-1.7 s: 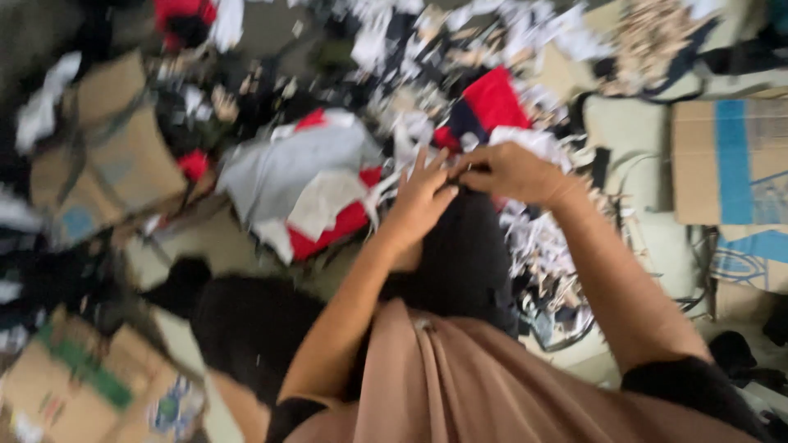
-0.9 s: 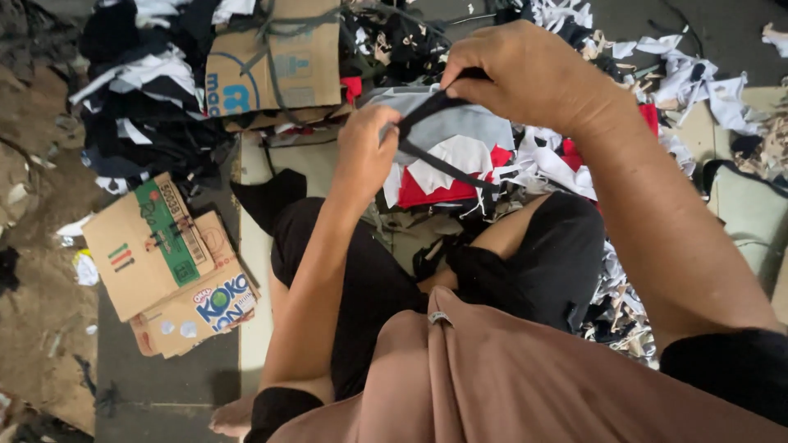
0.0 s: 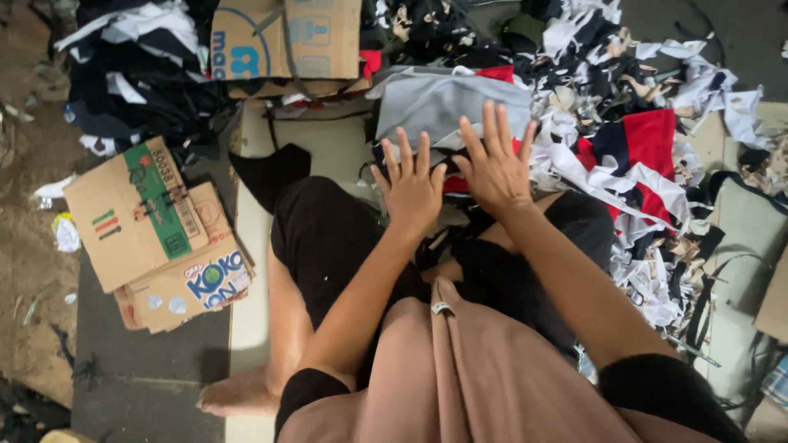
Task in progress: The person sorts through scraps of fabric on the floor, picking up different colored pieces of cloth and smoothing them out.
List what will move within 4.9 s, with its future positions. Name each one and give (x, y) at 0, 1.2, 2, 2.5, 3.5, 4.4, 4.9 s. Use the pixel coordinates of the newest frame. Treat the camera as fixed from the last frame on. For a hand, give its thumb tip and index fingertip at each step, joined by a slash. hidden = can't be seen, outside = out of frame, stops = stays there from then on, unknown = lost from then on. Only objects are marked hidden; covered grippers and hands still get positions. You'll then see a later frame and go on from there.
wide red fabric strip: (650, 145) (650, 145) (650, 145) (625, 187) (475, 145) (428, 150) (414, 105)
left hand: (442, 167)/(423, 135) (477, 167)/(462, 138) (611, 203)/(606, 164) (604, 198)/(633, 148) (435, 124)/(438, 116) (430, 87)/(432, 74) (435, 158)/(413, 119)
right hand: (455, 156)/(463, 119) (491, 148)/(503, 113) (652, 172)/(679, 166) (637, 197)/(646, 190) (564, 180)/(557, 175) (444, 207)/(435, 212) (437, 94)/(443, 92)

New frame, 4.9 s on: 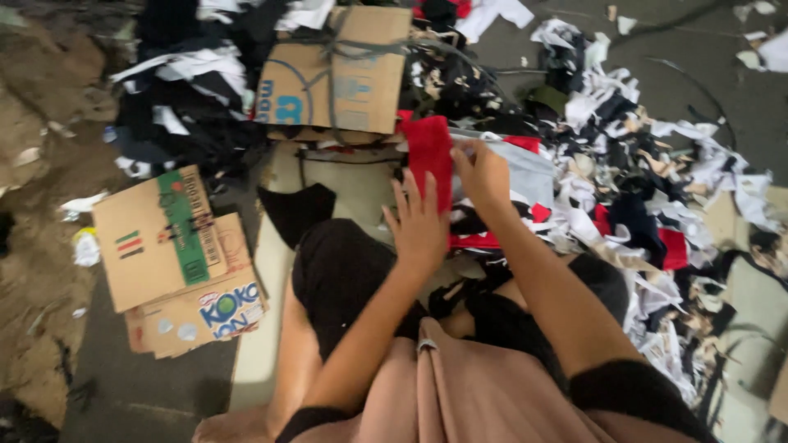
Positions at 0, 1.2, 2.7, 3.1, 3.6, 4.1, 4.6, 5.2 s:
wide red fabric strip: (430, 158) (433, 193) stops
navy fabric piece: (634, 219) (634, 219) (662, 248) (729, 326) (591, 330) (570, 305) (534, 228) (550, 188)
left hand: (447, 215)/(429, 176) (464, 264)/(450, 226) (577, 293)/(575, 263) (600, 290)/(598, 273) (588, 317)/(589, 305) (546, 311)/(550, 293) (506, 263)/(504, 229) (494, 275)/(485, 249)
right hand: (454, 152)/(460, 150) (435, 180)/(439, 149) (682, 278)/(684, 279) (759, 313)/(762, 327) (622, 289)/(580, 285) (580, 291)/(571, 266) (529, 195)/(528, 180) (489, 210)/(507, 179)

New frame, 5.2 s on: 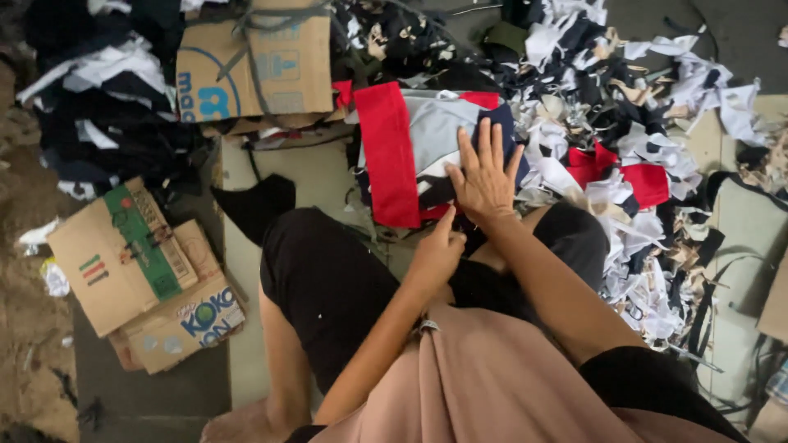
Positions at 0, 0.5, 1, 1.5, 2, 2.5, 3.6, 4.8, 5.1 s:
navy fabric piece: (502, 133) (493, 182) stops
narrow white fabric strip: hidden hidden hidden hidden (622, 235) (572, 245) (452, 263) (459, 221) (463, 184)
left hand: (461, 235)/(450, 208) (403, 232)/(399, 208) (554, 234)/(553, 197) (570, 248)/(571, 217) (637, 245)/(631, 235) (564, 243)/(578, 225) (465, 260)/(461, 222) (474, 261)/(474, 244) (461, 238)/(468, 236)
right hand: (446, 166)/(461, 129) (483, 149)/(492, 114) (588, 198)/(607, 173) (634, 218)/(658, 207) (634, 246)/(641, 250) (596, 277)/(591, 271) (459, 229)/(455, 197) (454, 216)/(462, 193) (468, 162)/(474, 147)

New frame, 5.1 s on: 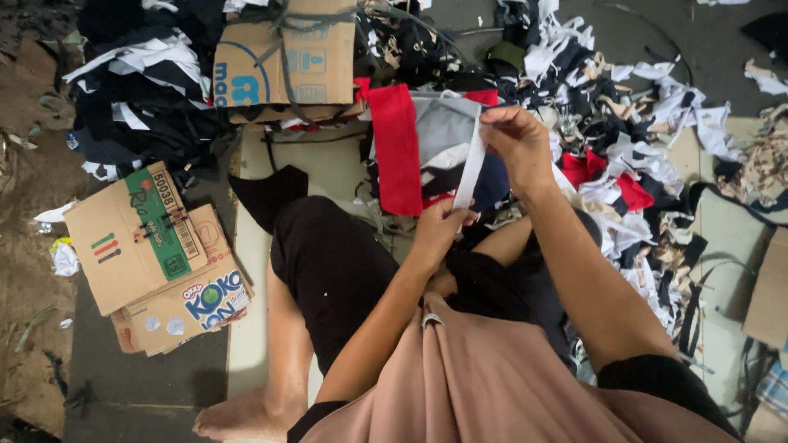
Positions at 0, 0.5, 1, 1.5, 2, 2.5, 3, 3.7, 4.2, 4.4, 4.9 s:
narrow white fabric strip: (472, 160) (460, 150) (462, 138) (466, 124) (447, 157) stops
tapered white fabric strip: hidden hidden hidden hidden hidden (557, 156) (557, 156) (511, 188) (423, 149) (427, 144) (420, 154)
left hand: (468, 210)/(476, 208) (458, 214)/(471, 209) (447, 202)/(454, 199) (465, 214)/(456, 174) (467, 226)/(455, 190) (463, 225)/(456, 186) (486, 223)/(482, 183) (520, 234)/(522, 219) (423, 227)/(423, 216) (424, 233)/(426, 220) (426, 235)/(424, 224)
right hand: (479, 131)/(485, 116) (466, 104)/(464, 95) (450, 136)/(459, 93) (449, 136)/(454, 105) (438, 145)/(450, 110) (439, 140)/(450, 106) (540, 176)/(545, 170) (529, 156)/(542, 155) (431, 102)/(439, 99) (433, 98)/(440, 98) (410, 139)/(420, 101)

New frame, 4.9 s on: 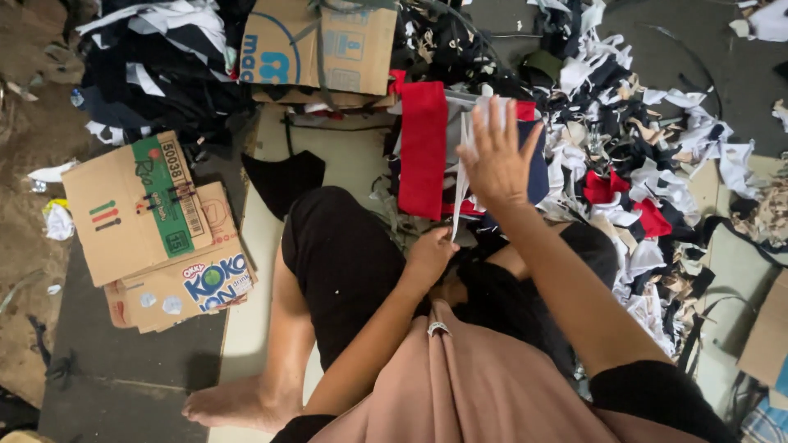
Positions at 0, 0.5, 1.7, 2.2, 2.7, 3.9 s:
tapered white fabric strip: (464, 160) (471, 145) (488, 133) stops
left hand: (453, 242)/(451, 229) (460, 248)/(463, 196) (461, 227)/(463, 189) (460, 230)/(463, 190) (438, 208)/(427, 169) (471, 246)/(465, 205)
right hand: (458, 144)/(475, 107) (451, 144)/(466, 107) (468, 131)/(470, 102) (497, 92)/(509, 60) (456, 210)/(465, 206) (462, 168)/(470, 136)

